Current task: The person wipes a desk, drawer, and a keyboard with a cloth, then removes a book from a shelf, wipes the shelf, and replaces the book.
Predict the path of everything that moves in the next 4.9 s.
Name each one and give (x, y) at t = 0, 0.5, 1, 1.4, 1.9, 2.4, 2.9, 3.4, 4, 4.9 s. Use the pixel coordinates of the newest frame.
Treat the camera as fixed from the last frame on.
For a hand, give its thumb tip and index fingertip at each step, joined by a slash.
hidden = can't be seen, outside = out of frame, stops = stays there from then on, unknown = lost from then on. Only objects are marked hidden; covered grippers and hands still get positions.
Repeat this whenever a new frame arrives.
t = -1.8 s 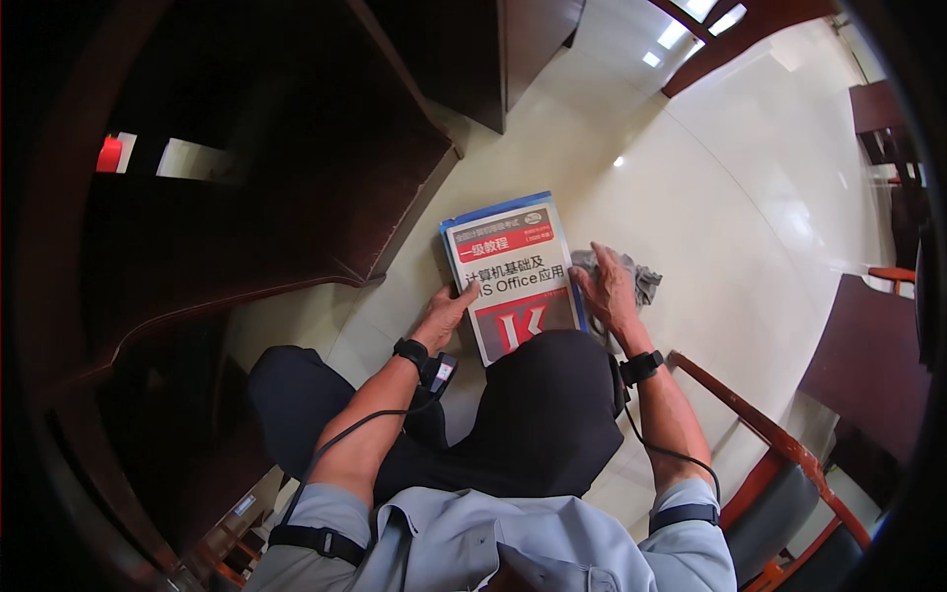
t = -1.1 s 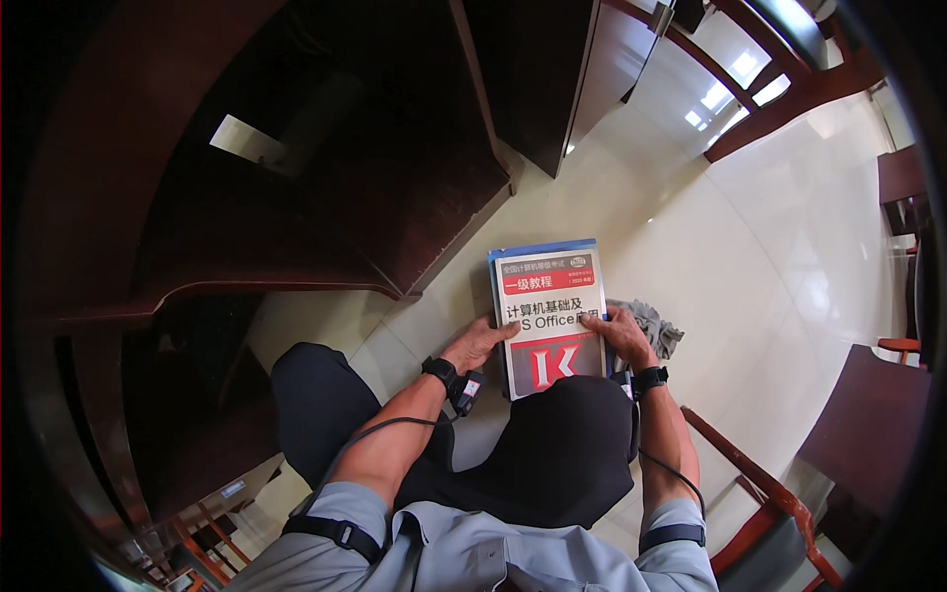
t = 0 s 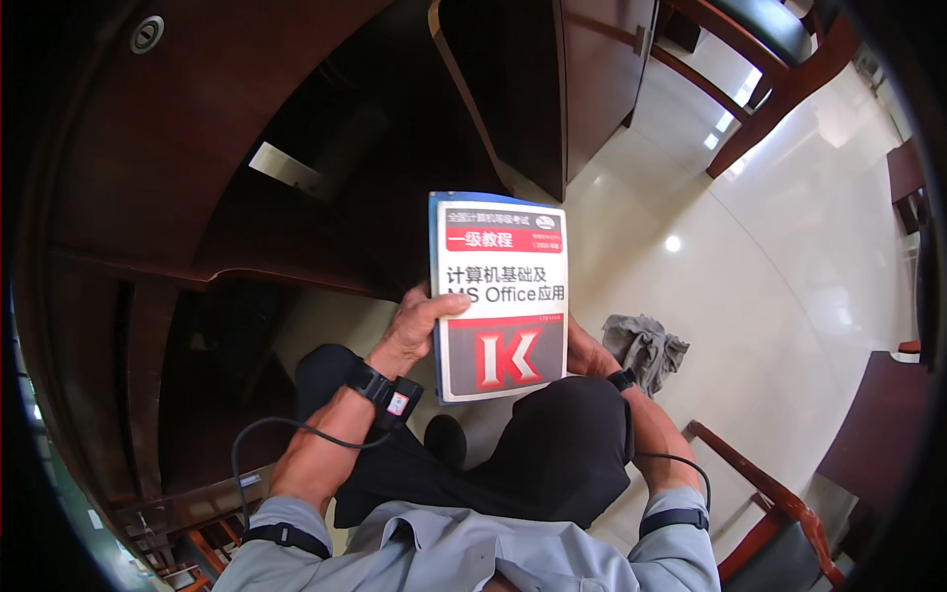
stack of books with red and white MS Office cover: (500, 296) (460, 276) (461, 261) (464, 250) (470, 245) (463, 243) (463, 237) (457, 233) (483, 247) (473, 256)
gray cleaning cloth: (645, 351) (645, 351) (645, 351) (645, 351) (645, 351) (645, 351) (645, 351) (645, 351) (658, 378) (484, 347)
left hand: (465, 300)/(470, 281) (425, 287)/(435, 274) (425, 264)/(433, 257) (426, 258)/(432, 253) (426, 251)/(442, 241) (427, 255)/(432, 251) (424, 249)/(426, 251) (434, 251)/(413, 258) (521, 292)/(491, 264) (433, 373)/(425, 350)
right hand: (561, 297)/(523, 307) (525, 276)/(516, 282) (507, 239)/(517, 238) (540, 259)/(522, 268) (511, 246)/(505, 247) (501, 241)/(499, 241) (491, 256)/(491, 253) (532, 277)/(540, 283) (677, 375)/(677, 367) (494, 347)/(501, 336)

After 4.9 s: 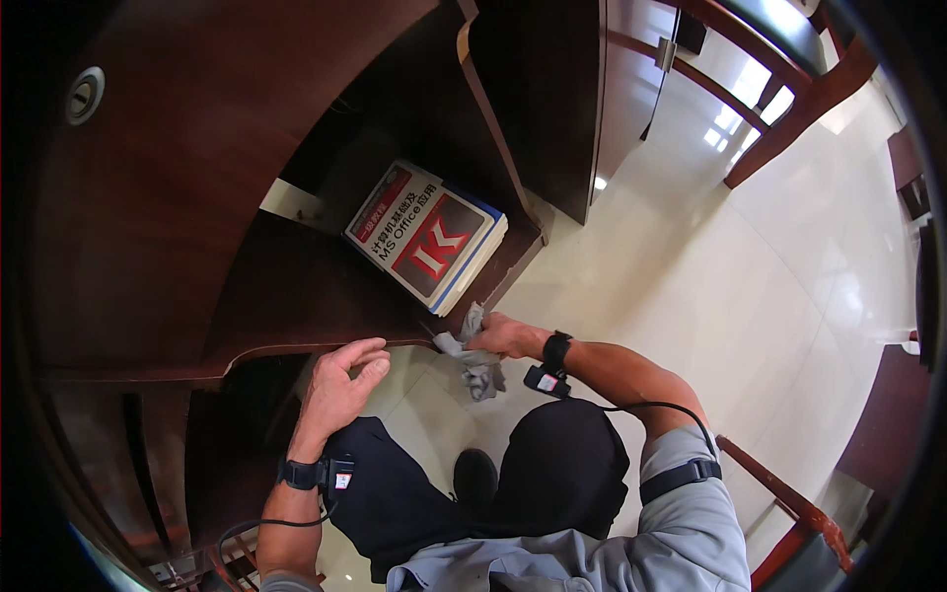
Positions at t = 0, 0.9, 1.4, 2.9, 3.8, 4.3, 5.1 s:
gray cleaning cloth: (475, 357) (512, 143) outside hidden hidden hidden hidden
left hand: (386, 365)/(383, 343) (408, 344)/(408, 312) (329, 320)/(303, 253) (218, 252)/(275, 199) (214, 268)/(297, 209) (238, 245)/(315, 211) unknown
right hand: (472, 350)/(483, 339) (520, 168)/(521, 138) outside unknown

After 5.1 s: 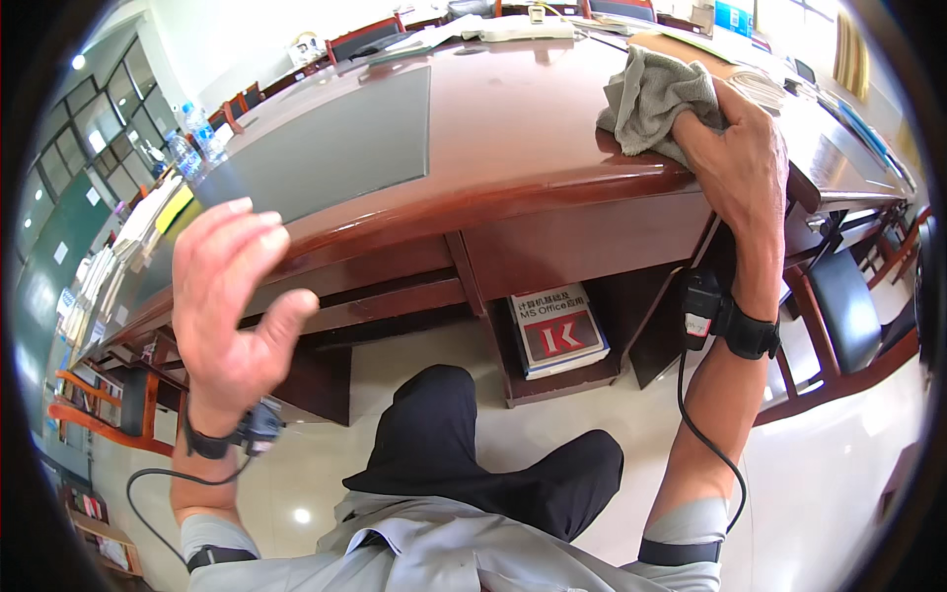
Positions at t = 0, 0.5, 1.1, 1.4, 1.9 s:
gray cleaning cloth: (658, 101) (663, 104) (684, 152) (674, 151) (538, 149)
left hand: (322, 305)/(280, 231) (234, 330)/(224, 230) (239, 351)/(245, 238) (244, 358)/(251, 244) (253, 354)/(263, 252)
right hand: (680, 106)/(684, 96) (689, 113)/(691, 89) (706, 179)/(702, 130) (677, 191)/(673, 132) (513, 194)/(524, 124)

